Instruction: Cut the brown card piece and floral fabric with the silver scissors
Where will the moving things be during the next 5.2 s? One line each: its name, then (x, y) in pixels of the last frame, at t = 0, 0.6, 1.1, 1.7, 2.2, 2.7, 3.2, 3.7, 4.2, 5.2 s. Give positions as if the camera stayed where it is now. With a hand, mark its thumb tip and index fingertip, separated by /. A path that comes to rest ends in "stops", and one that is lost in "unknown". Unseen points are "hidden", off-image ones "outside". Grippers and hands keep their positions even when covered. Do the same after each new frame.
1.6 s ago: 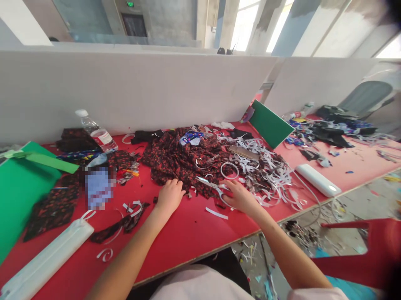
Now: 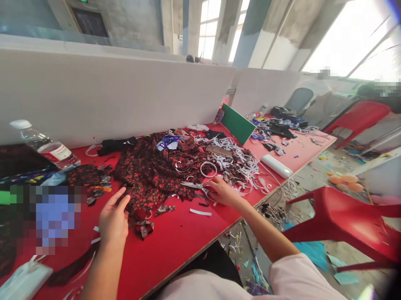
brown card piece: (217, 150) (215, 149) (196, 142) (179, 161) (159, 178) (141, 194) (137, 200) (138, 202) stops
dark red floral fabric: hidden (155, 173) (149, 180) (142, 184) (145, 180) (143, 178) (139, 179) (141, 178) (148, 175) (140, 182)
right hand: (210, 194)/(204, 187) (223, 155)/(224, 152) (198, 152)/(200, 146) (180, 165)/(184, 161) (160, 185)/(166, 176) (138, 202)/(149, 190) (131, 212)/(143, 198) (131, 212)/(144, 200) (134, 222)/(146, 208) (133, 220)/(144, 206)

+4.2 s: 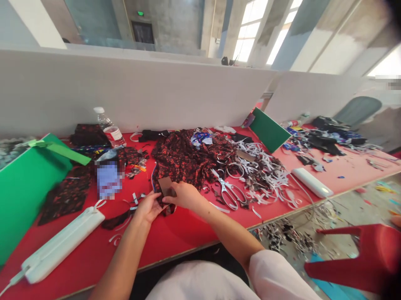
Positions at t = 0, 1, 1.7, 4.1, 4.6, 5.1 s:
silver scissors: (224, 185) (224, 185) (224, 185) (250, 181) hidden hidden
left hand: (163, 195)/(163, 186) (164, 192)/(163, 187) (159, 184)/(162, 183) (163, 188)/(164, 182) (162, 183)/(164, 176) (163, 182)/(164, 176)
right hand: (163, 198)/(172, 190) (162, 196)/(171, 188) (171, 197)/(164, 192) (250, 185)/(247, 183) unknown

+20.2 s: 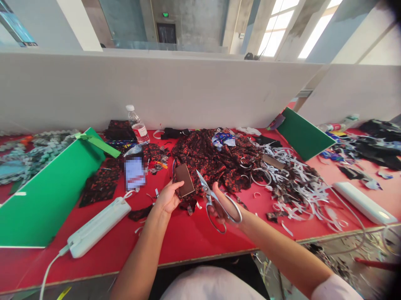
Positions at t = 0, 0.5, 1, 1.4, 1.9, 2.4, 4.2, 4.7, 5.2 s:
silver scissors: (210, 194) (210, 193) (211, 194) (209, 191) (210, 192) (208, 190) (205, 183) stops
right hand: (215, 184)/(207, 203) (215, 181)/(206, 202) (214, 182)/(207, 201) (214, 179)/(203, 199) (214, 179)/(204, 199) (214, 178)/(203, 199) (208, 173)/(204, 194) (208, 172)/(205, 192) (208, 170)/(201, 189)

